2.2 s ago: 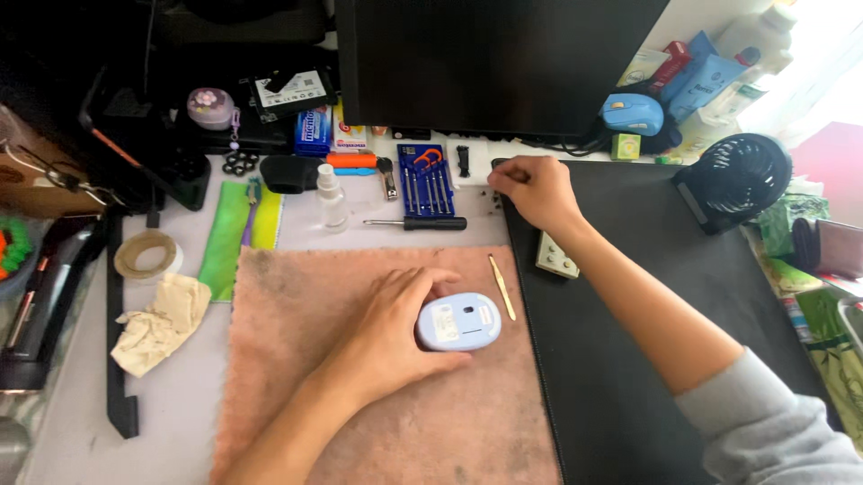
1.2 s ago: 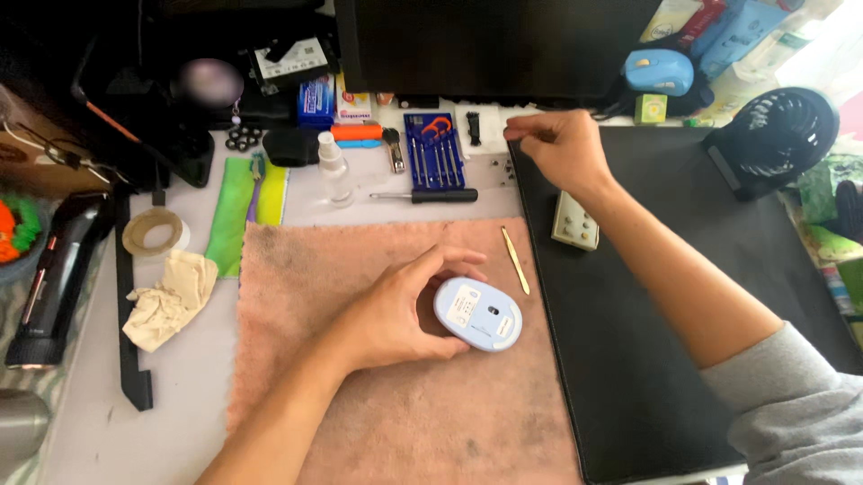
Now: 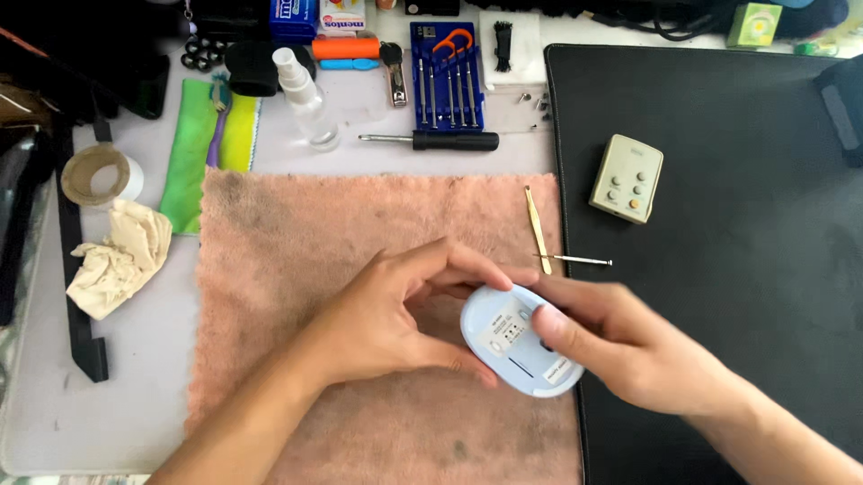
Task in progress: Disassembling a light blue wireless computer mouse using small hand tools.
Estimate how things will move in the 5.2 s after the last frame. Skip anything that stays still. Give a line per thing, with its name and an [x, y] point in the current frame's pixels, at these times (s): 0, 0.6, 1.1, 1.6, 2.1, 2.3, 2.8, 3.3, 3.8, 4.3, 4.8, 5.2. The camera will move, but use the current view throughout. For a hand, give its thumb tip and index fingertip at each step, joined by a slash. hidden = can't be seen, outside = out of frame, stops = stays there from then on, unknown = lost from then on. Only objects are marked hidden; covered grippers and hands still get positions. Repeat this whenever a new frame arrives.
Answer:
light blue wireless mouse: [520, 339] [517, 286] [506, 299] [506, 308] [510, 294] [508, 301] [509, 310] [545, 309] [544, 306] [525, 301] [520, 287] [530, 297]
left hand: [491, 390]/[503, 292] [496, 278]/[503, 247] [488, 283]/[489, 277] [504, 289]/[507, 276] [497, 288]/[492, 285] [497, 295]/[490, 296] [495, 292]/[488, 292] [453, 233]/[433, 260] [511, 291]/[498, 204] [537, 332]/[533, 237] [550, 352]/[534, 253] [557, 352]/[547, 259]
right hand: [538, 317]/[482, 284] [518, 320]/[514, 215] [498, 354]/[512, 223] [522, 346]/[519, 218] [503, 360]/[536, 218] [499, 367]/[532, 220] [520, 357]/[532, 214] [577, 289]/[525, 212] [574, 293]/[532, 220] [548, 284]/[547, 267] [549, 293]/[549, 287] [560, 295]/[570, 303]

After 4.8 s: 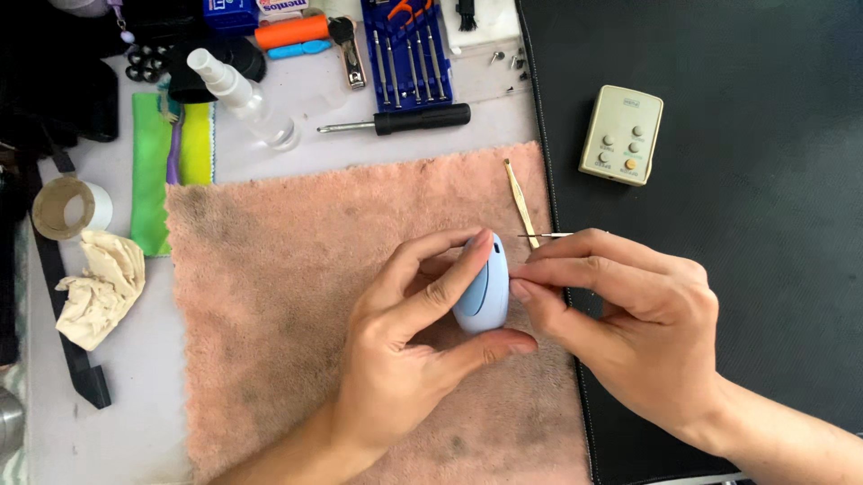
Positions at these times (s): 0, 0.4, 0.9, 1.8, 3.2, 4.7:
light blue wireless mouse: [483, 282] [496, 291] [504, 306] [500, 293] [467, 291] [431, 343]
left hand: [524, 347]/[490, 245] [531, 348]/[506, 249] [515, 330]/[512, 239] [528, 343]/[512, 240] [438, 276]/[472, 219] [403, 276]/[430, 210]
right hand: [517, 284]/[516, 278] [530, 285]/[541, 294] [536, 283]/[550, 288] [530, 272]/[547, 280] [539, 234]/[546, 232] outside

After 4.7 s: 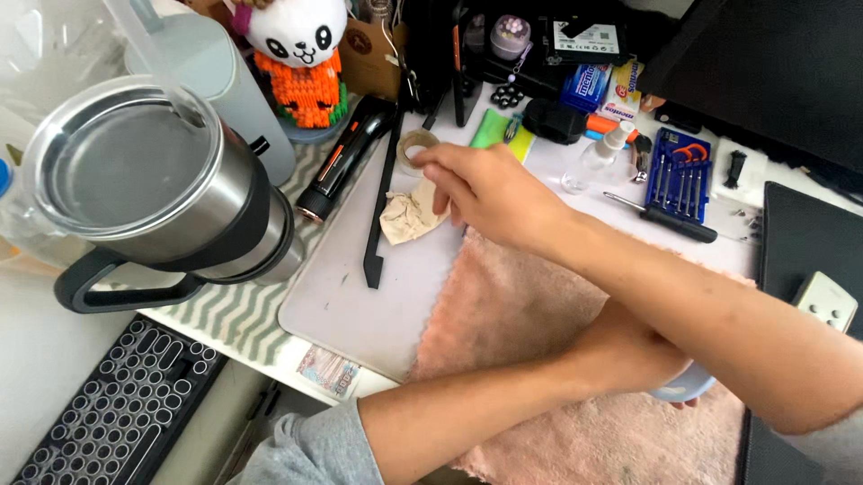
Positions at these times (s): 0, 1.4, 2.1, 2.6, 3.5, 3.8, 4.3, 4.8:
light blue wireless mouse: [685, 383] [706, 347] [706, 356] stops
thin silver precision screwdriver: hidden [751, 358] [719, 379] stops
left hand: [696, 324]/[741, 291] [726, 388]/[716, 312] [722, 387]/[717, 313] [722, 387]/[711, 312] [718, 387]/[717, 314] stops
right hand: [433, 171]/[412, 168] [782, 358]/[782, 356] [741, 381]/[740, 374] [736, 375]/[739, 372] [742, 378]/[746, 382] stops

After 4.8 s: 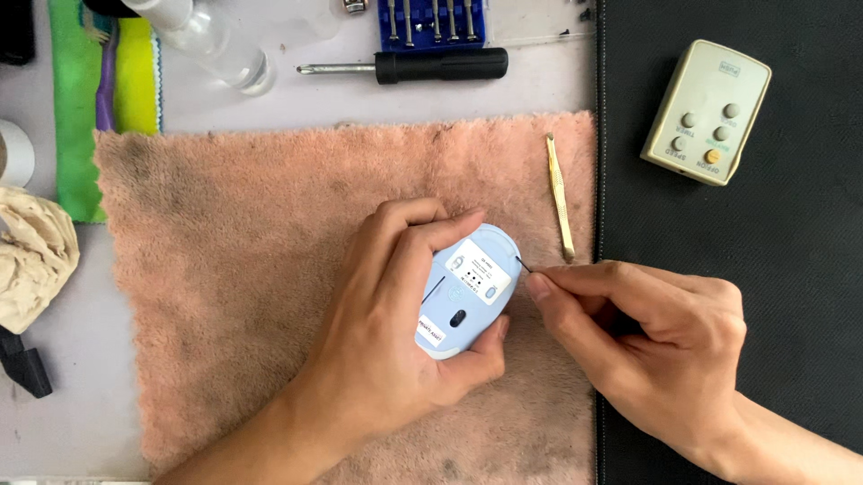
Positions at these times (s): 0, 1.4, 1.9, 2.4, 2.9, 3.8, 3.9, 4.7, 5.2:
left hand: [499, 325]/[474, 215] [497, 329]/[476, 218] [502, 338]/[476, 218] [502, 375]/[493, 218] [503, 372]/[488, 224] [496, 353]/[491, 229] [493, 350]/[491, 226] stops
right hand: [536, 289]/[542, 288] [537, 285]/[543, 284] [552, 276]/[557, 280] [548, 283]/[557, 287] [544, 289]/[558, 303] [546, 279]/[552, 285] [543, 287]/[554, 299] [541, 291]/[550, 299] [549, 287]/[551, 289]

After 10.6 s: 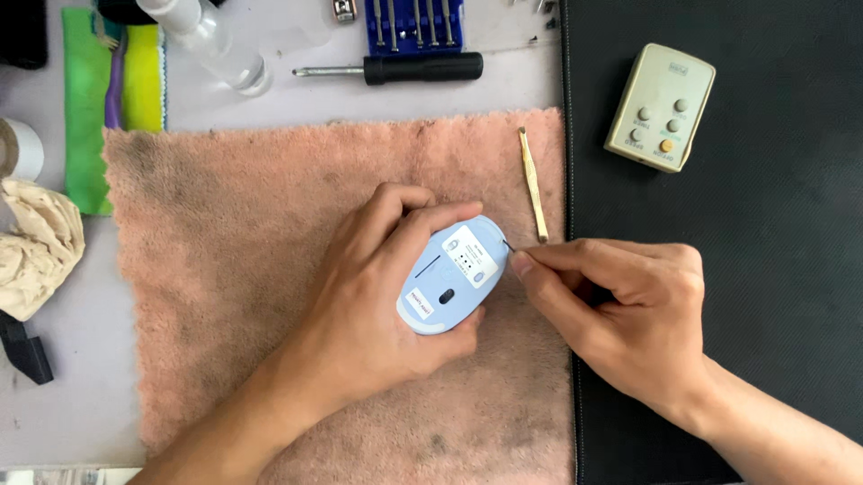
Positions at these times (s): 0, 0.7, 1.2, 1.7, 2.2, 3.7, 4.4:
right hand: [520, 261]/[520, 260] [520, 266]/[518, 265] [533, 256]/[531, 253] [517, 264]/[519, 264] [519, 269]/[522, 271] [534, 252]/[539, 264] [524, 255]/[529, 257]

